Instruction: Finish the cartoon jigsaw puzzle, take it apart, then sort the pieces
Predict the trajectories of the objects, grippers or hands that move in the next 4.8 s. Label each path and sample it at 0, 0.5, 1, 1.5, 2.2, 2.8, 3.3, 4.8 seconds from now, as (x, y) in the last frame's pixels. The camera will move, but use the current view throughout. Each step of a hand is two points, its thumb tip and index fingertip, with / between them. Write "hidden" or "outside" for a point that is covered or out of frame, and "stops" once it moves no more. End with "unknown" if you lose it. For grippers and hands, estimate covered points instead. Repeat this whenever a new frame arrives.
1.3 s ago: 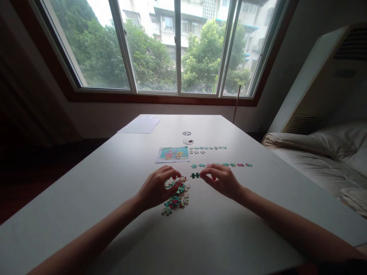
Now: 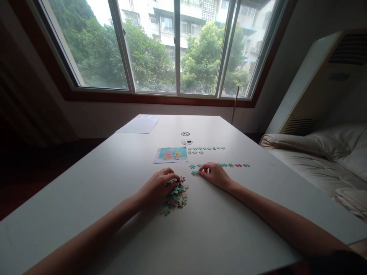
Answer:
pink patterned puzzle piece: hidden (177, 182) (186, 185) (186, 187) (206, 162) (203, 173) stops
left hand: (178, 183)/(182, 180) (177, 183)/(178, 184) (184, 185)/(185, 185) (185, 187)/(187, 187) (172, 181)/(174, 183) (172, 181)/(174, 183) (182, 192)/(188, 184) (184, 189)/(190, 187)
right hand: (200, 172)/(199, 173) (202, 171)/(200, 172) (191, 189)/(190, 187) (192, 189)/(190, 189) (212, 164)/(211, 164) (207, 173)/(207, 174) (208, 172)/(207, 174) (191, 189)/(190, 191)

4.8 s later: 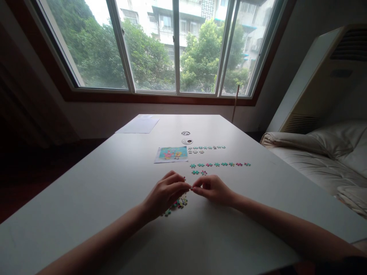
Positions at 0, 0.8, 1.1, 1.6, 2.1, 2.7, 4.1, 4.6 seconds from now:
teal patterned puzzle piece: (190, 188) (208, 165) (208, 165) (213, 173) stops
green edge puzzle piece: hidden hidden hidden hidden hidden hidden (207, 166) (195, 192)
left hand: (186, 190)/(192, 188) (179, 185)/(181, 187) (179, 186)/(181, 187) (178, 185)/(181, 187) (182, 192)/(185, 189) (185, 194)/(187, 193) (179, 184)/(181, 186) (188, 189)/(188, 191)
right hand: (193, 190)/(193, 192) (215, 167)/(212, 166) (216, 167)/(213, 167) (219, 172)/(219, 173) (218, 171)/(217, 173) (201, 188)/(201, 190) (214, 169)/(212, 167) (203, 189)/(201, 189)

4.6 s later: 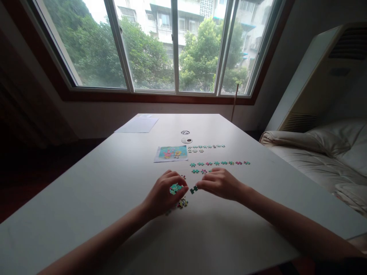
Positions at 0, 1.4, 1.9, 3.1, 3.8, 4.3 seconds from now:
green edge puzzle piece: (194, 189) (200, 167) (205, 156) (205, 151) stops
left hand: (187, 187)/(187, 189) (178, 177)/(177, 179) (170, 174)/(170, 177) (175, 180)/(178, 177) (178, 180)/(180, 179) (184, 179)/(182, 180)
right hand: (201, 186)/(199, 187) (204, 175)/(203, 168) (208, 159)/(207, 155) (204, 167)/(203, 168) (202, 181)/(200, 182) (194, 185)/(192, 176)

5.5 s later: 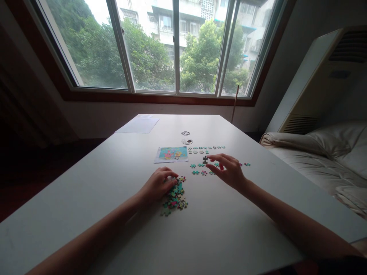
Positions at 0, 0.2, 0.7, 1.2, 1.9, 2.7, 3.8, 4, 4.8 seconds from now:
multicolored edge puzzle piece: (205, 160) (206, 160) (208, 155) stops
dark green edge puzzle piece: hidden hidden hidden (171, 174) (170, 173) (184, 176) (205, 155) (205, 156) (214, 151)
left hand: (177, 180)/(179, 178) (178, 183)/(180, 179) (177, 182)/(178, 179) (173, 174)/(173, 175) (174, 172)/(175, 170) (184, 176)/(181, 176) (178, 183)/(185, 180) (178, 182)/(182, 182) (176, 179)/(180, 179)
right hand: (209, 167)/(208, 159) (209, 167)/(208, 160) (211, 160)/(210, 154) (211, 152)/(211, 149) (210, 154)/(208, 152) (190, 181)/(190, 176) (211, 158)/(209, 158) (211, 157)/(210, 157) (216, 151)/(217, 151)

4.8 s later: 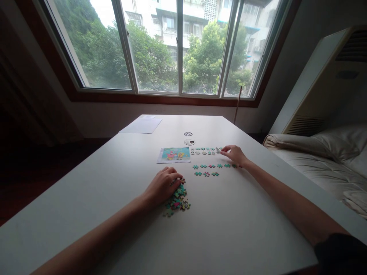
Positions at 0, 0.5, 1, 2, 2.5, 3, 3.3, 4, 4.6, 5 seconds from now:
yellow patterned puzzle piece: hidden (182, 180) (190, 180) (215, 163) (215, 163) (223, 171) (224, 174) stops
dark green puzzle piece: hidden hidden hidden hidden hidden (180, 191) (182, 191) (190, 187) (195, 190) (202, 178)
left hand: (181, 180)/(185, 180) (180, 181)/(183, 179) (189, 180)/(188, 181) (183, 188)/(185, 187) (185, 195)/(187, 191) (183, 195)/(186, 190) (184, 195)/(187, 191) (189, 182)/(187, 181) (193, 187)/(192, 186) (185, 185)/(185, 184)
right hand: (221, 152)/(221, 152) (222, 153)/(222, 153) (207, 176)/(204, 176) (221, 167)/(220, 166) (221, 167)/(220, 166) (225, 171)/(227, 173) (227, 175)/(228, 175) (202, 191)/(200, 188) (201, 192)/(200, 192) (209, 181)/(206, 180)

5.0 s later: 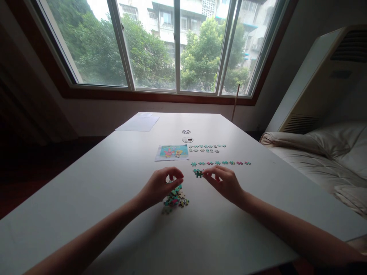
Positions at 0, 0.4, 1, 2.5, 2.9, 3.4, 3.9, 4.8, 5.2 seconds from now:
dark green puzzle piece: (199, 173) (210, 164) (210, 163) (231, 170) stops
bright green edge puzzle piece: hidden hidden hidden (175, 187) (190, 180) (195, 183) (198, 180) (213, 161) (219, 147)
left hand: (183, 180)/(182, 180) (178, 184)/(179, 184) (173, 194)/(181, 190) (174, 194)/(180, 189) (188, 185)/(192, 177) (193, 187)/(196, 179) (190, 184)/(194, 174) (168, 172)/(172, 173) (168, 172)/(172, 170)
right hand: (206, 176)/(203, 176) (216, 166)/(214, 165) (217, 165)/(215, 165) (226, 167)/(225, 168) (204, 185)/(202, 178) (200, 189)/(197, 181) (203, 185)/(200, 178) (217, 167)/(216, 160) (221, 152)/(221, 149)

